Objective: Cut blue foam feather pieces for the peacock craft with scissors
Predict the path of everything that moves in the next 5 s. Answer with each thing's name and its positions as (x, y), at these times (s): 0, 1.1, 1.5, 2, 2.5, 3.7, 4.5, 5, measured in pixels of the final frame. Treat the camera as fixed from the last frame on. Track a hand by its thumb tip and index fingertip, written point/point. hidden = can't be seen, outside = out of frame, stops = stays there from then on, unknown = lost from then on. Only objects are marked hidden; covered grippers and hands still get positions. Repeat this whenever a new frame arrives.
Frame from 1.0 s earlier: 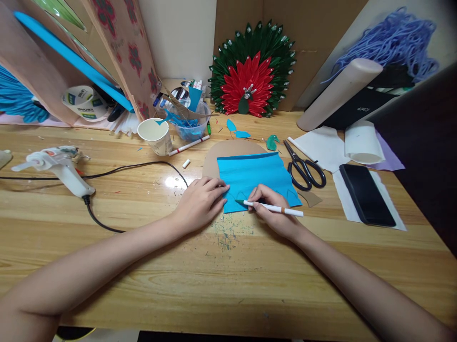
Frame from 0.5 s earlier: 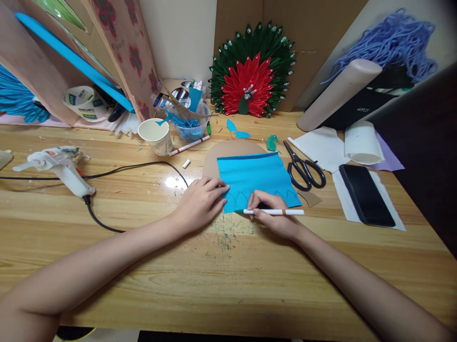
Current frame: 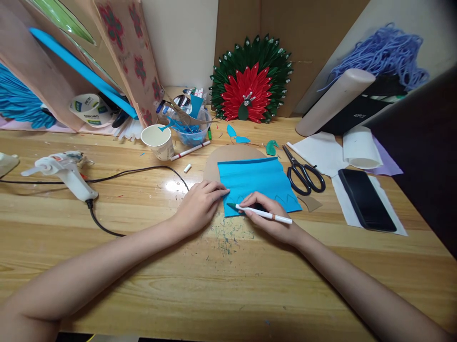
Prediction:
black scissors: (303, 173) (303, 173) (303, 173) (303, 173) (303, 173) (298, 165) (348, 182) (398, 185)
blue foam piece with feather outlines: (257, 184) (257, 184) (257, 184) (257, 184) (257, 184) (262, 187) (281, 167) (321, 154)
white marker pen: (263, 214) (270, 208) (267, 197) (268, 195) (269, 204) (201, 154) stops
small white marker cap: (188, 168) (188, 168) (198, 172) (232, 183) (239, 199) hidden hidden hidden
left hand: (222, 198)/(232, 193) (208, 186)/(215, 179) (195, 175)/(195, 176) (229, 183)/(230, 185) (236, 200)/(237, 206) (241, 175)/(234, 164) (279, 121)/(266, 127) (355, 155)/(324, 153)
right hand: (245, 210)/(242, 209) (255, 206)/(254, 209) (265, 196)/(250, 189) (269, 189)/(252, 188) (269, 197)/(256, 203) (300, 178)/(302, 172) (324, 174)/(322, 172) (369, 168)/(368, 177)

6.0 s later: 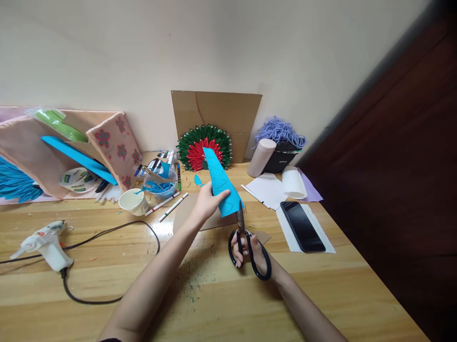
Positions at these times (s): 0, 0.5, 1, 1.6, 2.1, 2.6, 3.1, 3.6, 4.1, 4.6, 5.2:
blue foam piece with feather outlines: (222, 183) (223, 185) (223, 185) (225, 190) (229, 197) (231, 198) (232, 199) (234, 198) (235, 200) (236, 201) (232, 207)
left hand: (232, 190)/(227, 186) (230, 191)/(226, 187) (228, 189)/(226, 190) (229, 191)/(228, 192) (232, 196)/(232, 191) (235, 198)/(234, 194) (236, 198)/(234, 193) (237, 199)/(236, 194) (240, 202)/(238, 198) (241, 202)/(239, 200) (233, 195)/(232, 197)

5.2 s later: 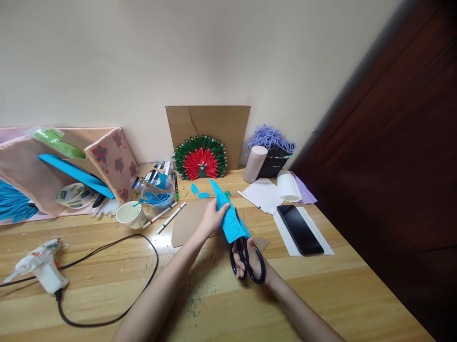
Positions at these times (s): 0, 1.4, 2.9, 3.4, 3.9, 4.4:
black scissors: (244, 251) (248, 247) (252, 244) (252, 242) (254, 239) (255, 238)
blue foam piece with feather outlines: (229, 215) (234, 214) (236, 224) (237, 227) (237, 231) (237, 233)
left hand: (229, 203)/(229, 204) (236, 208)/(236, 206) (240, 209)/(238, 213) (245, 214)/(240, 219) (247, 217)/(244, 224) (249, 221)/(246, 226)
right hand: (252, 237)/(233, 251) (249, 234)/(243, 258) (251, 233)/(240, 255) (253, 231)/(242, 254) (255, 231)/(246, 253) (259, 228)/(249, 251)

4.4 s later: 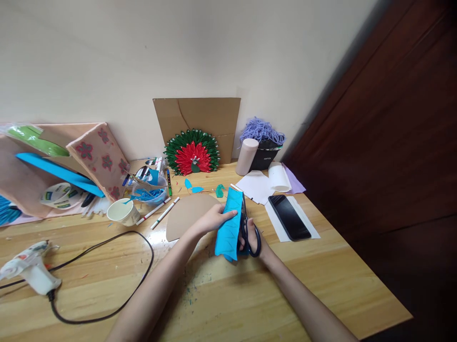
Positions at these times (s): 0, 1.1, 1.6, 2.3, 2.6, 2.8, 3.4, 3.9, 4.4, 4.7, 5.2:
black scissors: (246, 228) (251, 213) (266, 201) (238, 217) (246, 214) (238, 220) (228, 229) stops
blue foam piece with feather outlines: (229, 224) (232, 225) (214, 225) (207, 202) (208, 216) (202, 225) (201, 229) (201, 228) (196, 225) (196, 224) (194, 222)
plain blue foam strip: hidden (246, 240) (259, 213) (265, 219) stops
left hand: (241, 212)/(238, 217) (241, 211)/(237, 220) (225, 209)/(225, 216) (207, 207)/(217, 201) (212, 203)/(210, 214) (212, 205)/(202, 214) (216, 210)/(207, 219) (215, 209)/(207, 219) (211, 207)/(200, 217) (210, 206)/(198, 216) (206, 207)/(196, 217)
right hand: (250, 218)/(241, 240) (245, 216)/(251, 214) (262, 204)/(268, 208) (225, 214)/(231, 218) (241, 209)/(237, 215) (247, 214)/(228, 223) (238, 220)/(222, 236) (234, 223)/(222, 235) (226, 226)/(222, 237) (222, 223)/(223, 236) (232, 225)/(221, 238)

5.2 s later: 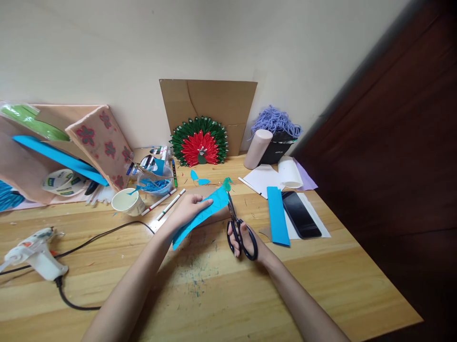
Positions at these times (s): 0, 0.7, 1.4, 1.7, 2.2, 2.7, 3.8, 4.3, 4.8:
black scissors: (237, 226) (238, 226) (237, 226) (249, 216) (270, 211) (257, 214) (232, 232) stops
blue foam piece with feather outlines: (202, 216) (204, 216) (201, 215) (202, 224) (223, 203) (206, 203) hidden (189, 208) (190, 210)
left hand: (216, 201)/(205, 211) (219, 202)/(207, 212) (216, 201)/(203, 211) (219, 214)/(205, 222) (237, 217)/(231, 228) (231, 210)/(231, 216) unknown
right hand: (244, 222)/(229, 233) (244, 221)/(230, 233) (228, 221)/(231, 229) (236, 214)/(238, 220) (251, 206)/(257, 207) (239, 213)/(245, 214) (242, 229)/(221, 236) (241, 230)/(222, 237) (233, 232)/(223, 237)

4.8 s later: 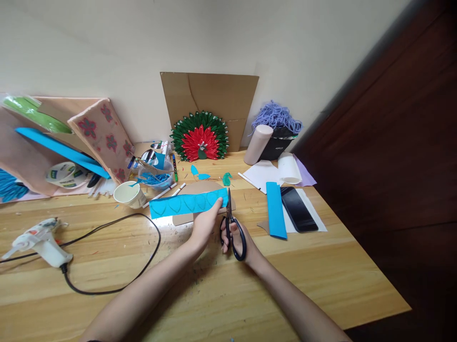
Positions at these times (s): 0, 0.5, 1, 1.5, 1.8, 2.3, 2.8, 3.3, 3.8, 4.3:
black scissors: (231, 223) (231, 223) (232, 223) (232, 222) (233, 222) (231, 221) (243, 212) (254, 207) (242, 215) (230, 226)
blue foam piece with feather outlines: (189, 202) (190, 195) (191, 195) (191, 194) (192, 195) (190, 189) (209, 179) (250, 189) (231, 172) (236, 179)
left hand: (224, 198)/(223, 208) (219, 195)/(215, 206) (221, 197)/(214, 207) (220, 197)/(215, 206) (222, 198)/(218, 207) (217, 195)/(214, 203) (221, 197)/(221, 201) (237, 210)/(232, 215) (215, 187)/(213, 197) (218, 191)/(217, 198)
right hand: (231, 223)/(222, 229) (227, 225)/(223, 229) (233, 224)/(224, 228) (232, 223)/(224, 228) (232, 222)/(225, 227) (221, 224)/(226, 227) (243, 206)/(235, 216) (240, 204)/(239, 213) (250, 210)/(232, 218) (237, 221)/(222, 232)

